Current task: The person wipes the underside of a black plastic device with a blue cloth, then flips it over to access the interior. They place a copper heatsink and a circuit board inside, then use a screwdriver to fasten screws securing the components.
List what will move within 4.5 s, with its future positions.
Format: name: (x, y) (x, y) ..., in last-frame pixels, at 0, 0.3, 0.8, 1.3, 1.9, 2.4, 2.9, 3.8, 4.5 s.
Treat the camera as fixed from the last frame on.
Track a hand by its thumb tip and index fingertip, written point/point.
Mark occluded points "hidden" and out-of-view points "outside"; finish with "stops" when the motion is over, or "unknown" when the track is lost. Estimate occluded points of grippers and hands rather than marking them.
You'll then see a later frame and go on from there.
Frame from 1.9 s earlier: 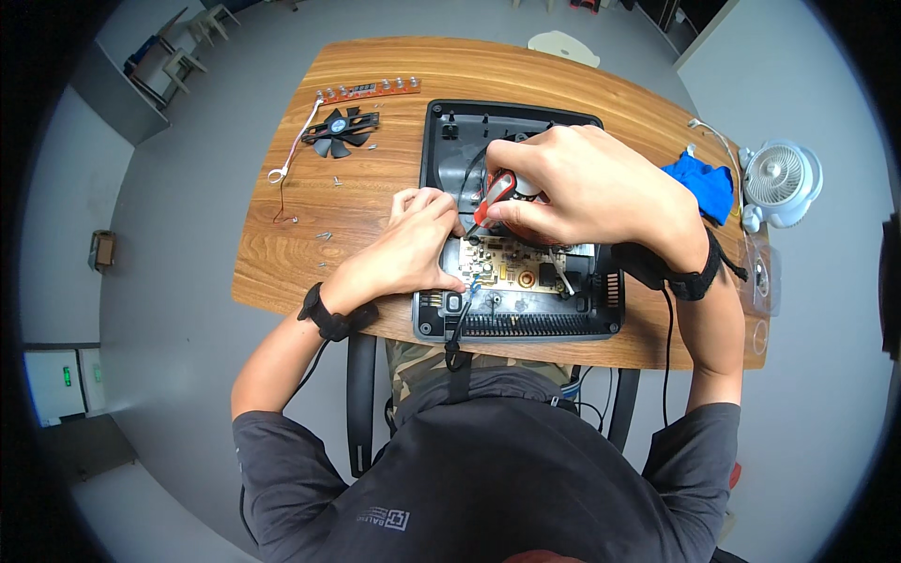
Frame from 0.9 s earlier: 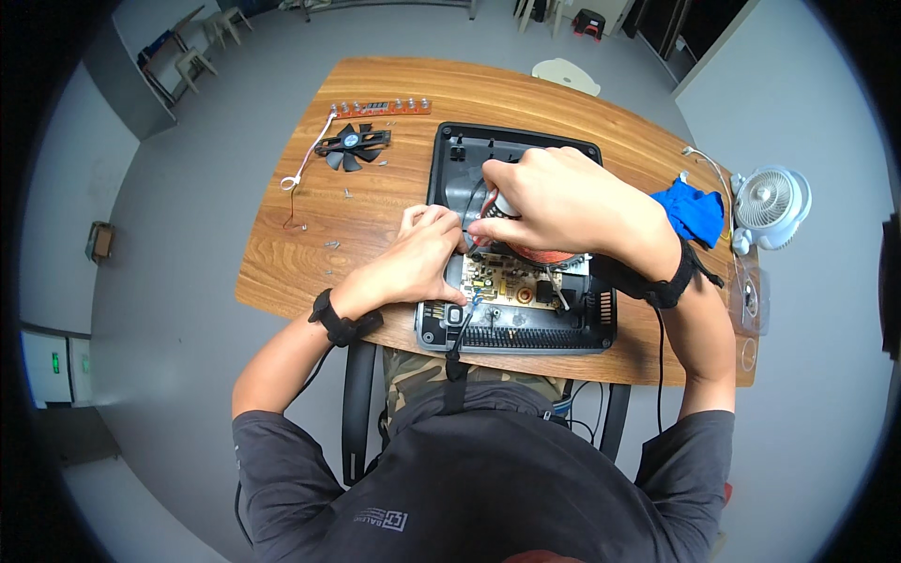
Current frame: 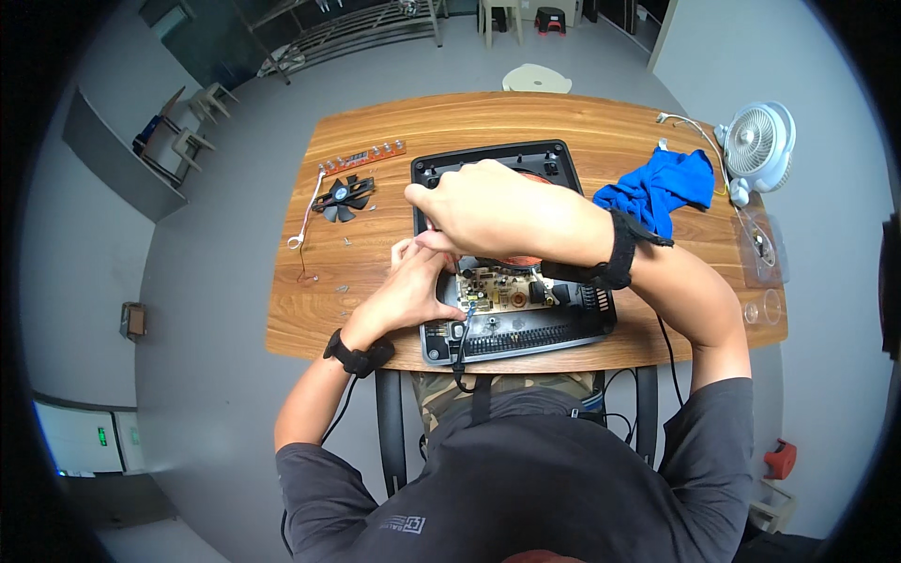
left hand: (460, 319)/(451, 270) (458, 321)/(450, 271) (458, 319)/(455, 262) (454, 318)/(457, 253) (452, 316)/(454, 255) (451, 319)/(453, 259) (452, 318)/(450, 264) (458, 317)/(457, 260) (460, 317)/(452, 269)
right hand: (424, 237)/(441, 202) (432, 221)/(452, 189) (417, 230)/(437, 195) (425, 247)/(415, 211) (435, 248)/(425, 216) (432, 242)/(431, 212) (442, 248)/(436, 215) (448, 255)/(439, 225) (444, 253)/(448, 225)

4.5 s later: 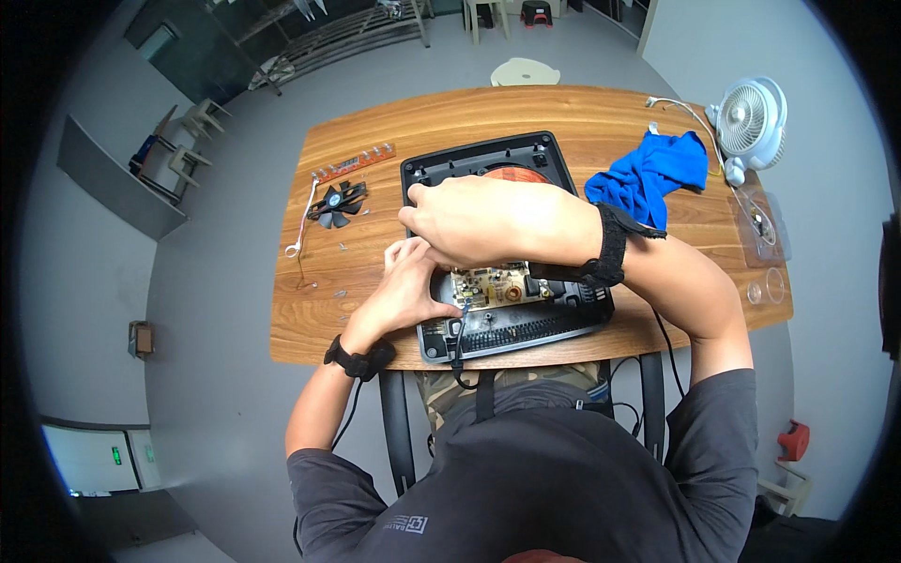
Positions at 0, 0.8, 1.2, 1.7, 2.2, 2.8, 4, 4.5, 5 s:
red-handled screwdriver: hidden (455, 203) (573, 152) (618, 156) (615, 182) (607, 200) hidden hidden (581, 183)
round copper coil: (512, 177) (512, 177) (512, 177) (512, 213) (511, 212) (510, 213) (508, 210) stops
left hand: (458, 315)/(447, 266) (454, 313)/(445, 268) (450, 299)/(447, 260) (462, 249)/(469, 201) (475, 247)/(488, 195) (472, 258)/(487, 197) (468, 261)/(493, 188) (468, 254)/(492, 186) (467, 250)/(497, 170)
right hand: (435, 251)/(437, 223) (464, 216)/(464, 190) (577, 161)/(587, 137) (620, 159)/(635, 152) (614, 186)/(629, 180) (601, 216)/(619, 204) (554, 199)/(558, 184) (556, 197)/(556, 183) (553, 194)/(551, 186)

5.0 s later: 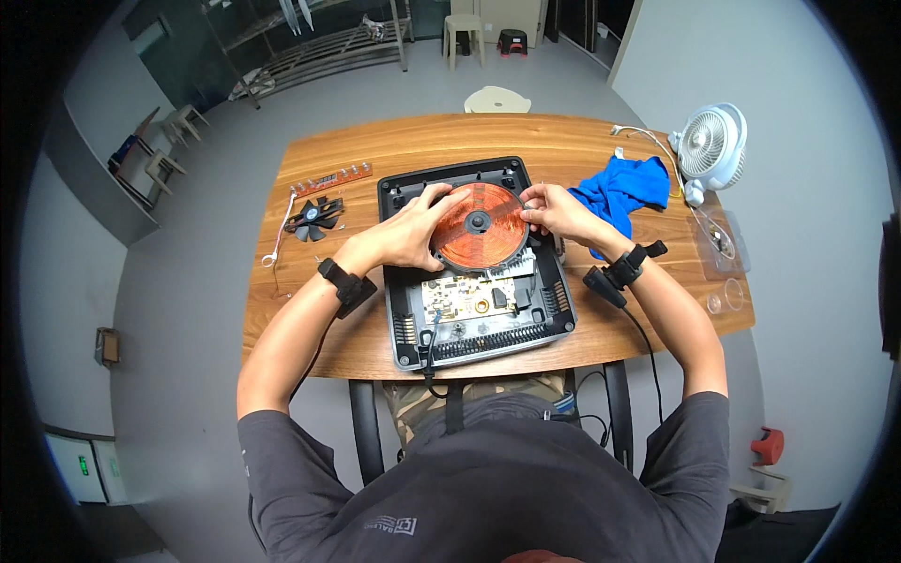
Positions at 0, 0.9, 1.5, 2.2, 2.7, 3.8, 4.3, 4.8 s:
round copper coil: (479, 224) (490, 269) (487, 277) (485, 275) (485, 274) (480, 273) stops
left hand: (438, 266)/(469, 191) (450, 320)/(486, 248) (452, 332)/(479, 260) (449, 338)/(463, 270) (445, 341)/(458, 274) (445, 341)/(458, 270) (445, 343)/(452, 270) (448, 341)/(451, 274)
right hand: (520, 215)/(518, 207) (529, 245)/(519, 240) (523, 251)/(513, 238) (533, 255)/(520, 234) (525, 255)/(518, 238) (519, 249)/(511, 237) stops

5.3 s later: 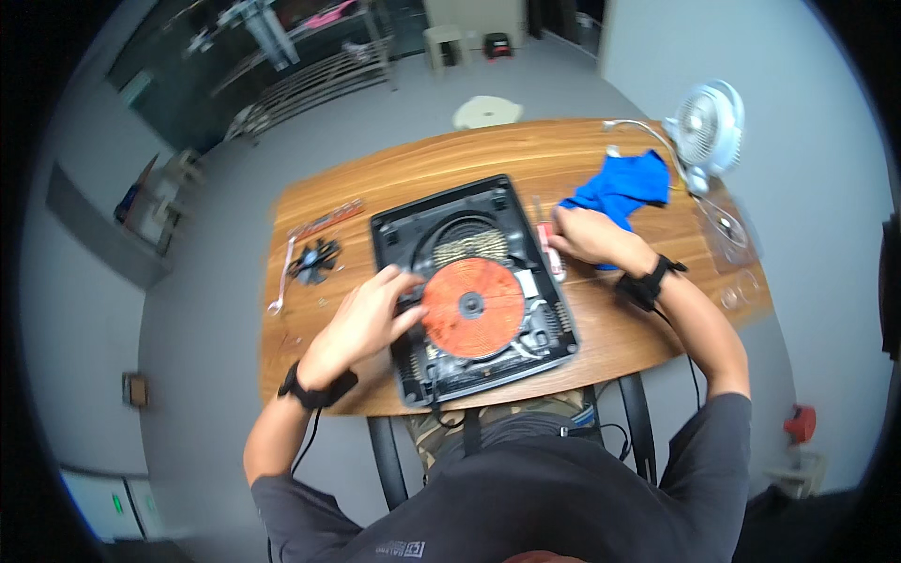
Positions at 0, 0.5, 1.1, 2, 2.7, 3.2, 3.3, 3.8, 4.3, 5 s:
red-handled screwdriver: (549, 246) (547, 235) (553, 235) (549, 238) (502, 258) (472, 314) (474, 314) (477, 318) (506, 320) (474, 350)
small metal screw: (325, 302) (325, 302) (325, 298) hidden hidden (416, 315) (417, 315) (416, 319) (456, 336) (448, 365)
left hand: (425, 315)/(420, 283) (324, 308)/(325, 298) (322, 296)/(324, 288) (319, 280)/(320, 276) (399, 290)/(395, 286) (421, 318)/(408, 305) (423, 320)/(409, 307) (433, 327)/(417, 311) (460, 372)/(462, 298) (471, 366)/(463, 298)
right hand: (549, 239)/(563, 226) (549, 239)/(570, 247) (546, 241)/(572, 243) (546, 242)/(570, 253) (545, 255)/(538, 235) (521, 305)/(509, 280) (519, 306)/(508, 281) (519, 312)/(510, 287) (557, 310)/(544, 281) (538, 333)/(522, 301)

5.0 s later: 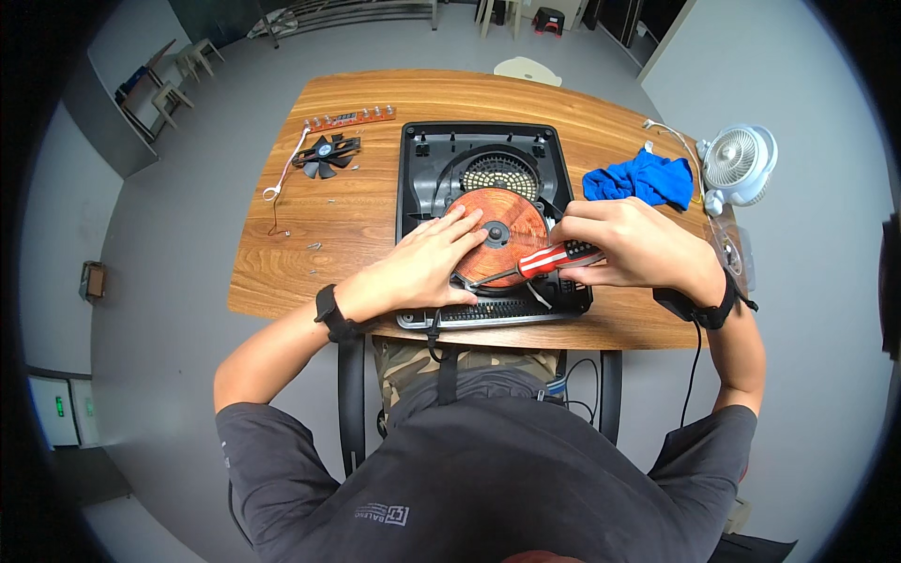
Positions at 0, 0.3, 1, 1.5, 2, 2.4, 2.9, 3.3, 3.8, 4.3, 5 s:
red-handled screwdriver: (541, 262) (536, 262) (499, 263) (486, 266) hidden hidden hidden hidden hidden hidden hidden
left hand: (471, 301)/(481, 229) (472, 303)/(482, 231) (468, 305)/(481, 245) (468, 305)/(478, 246) (467, 304)/(481, 248) (462, 305)/(478, 258) (465, 302)/(473, 251) (465, 301)/(479, 262) (466, 300)/(482, 262) (461, 296)/(471, 265) (471, 298)/(483, 255)
right hand: (570, 275)/(563, 240) (564, 274)/(556, 240) (517, 260)/(489, 221) (480, 239)/(497, 208) (461, 243)/(482, 210) (470, 248)/(478, 222) (474, 248)/(482, 215) (485, 253)/(477, 223) (481, 259)/(483, 233) (490, 275)/(483, 246) (486, 284)/(483, 250)

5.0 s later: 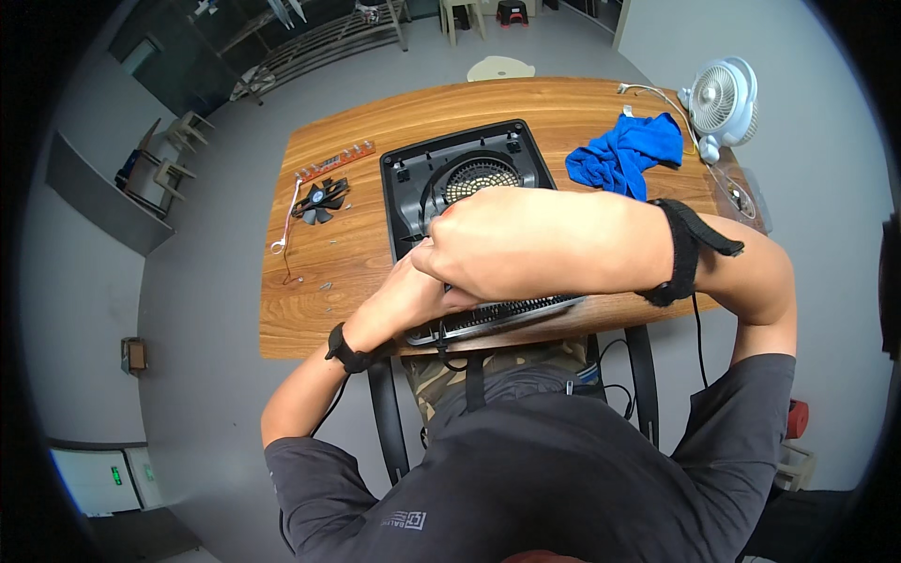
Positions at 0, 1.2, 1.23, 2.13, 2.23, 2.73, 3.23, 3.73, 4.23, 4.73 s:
left hand: (474, 305)/(476, 262) (471, 295)/(475, 242) (472, 297)/(477, 244) (469, 299)/(465, 237) (471, 300)/(469, 238) (471, 297)/(462, 234) (474, 292)/(470, 238) (472, 297)/(465, 243) (473, 309)/(471, 252) (329, 245)/(328, 234)
right hand: (466, 291)/(458, 260) (461, 297)/(451, 279) (458, 296)/(449, 278) (476, 310)/(463, 285) (472, 307)/(460, 282) (486, 309)/(464, 287) (480, 320)/(468, 298) (471, 297)/(460, 281) (472, 283)/(457, 264) (454, 178)/(456, 142)

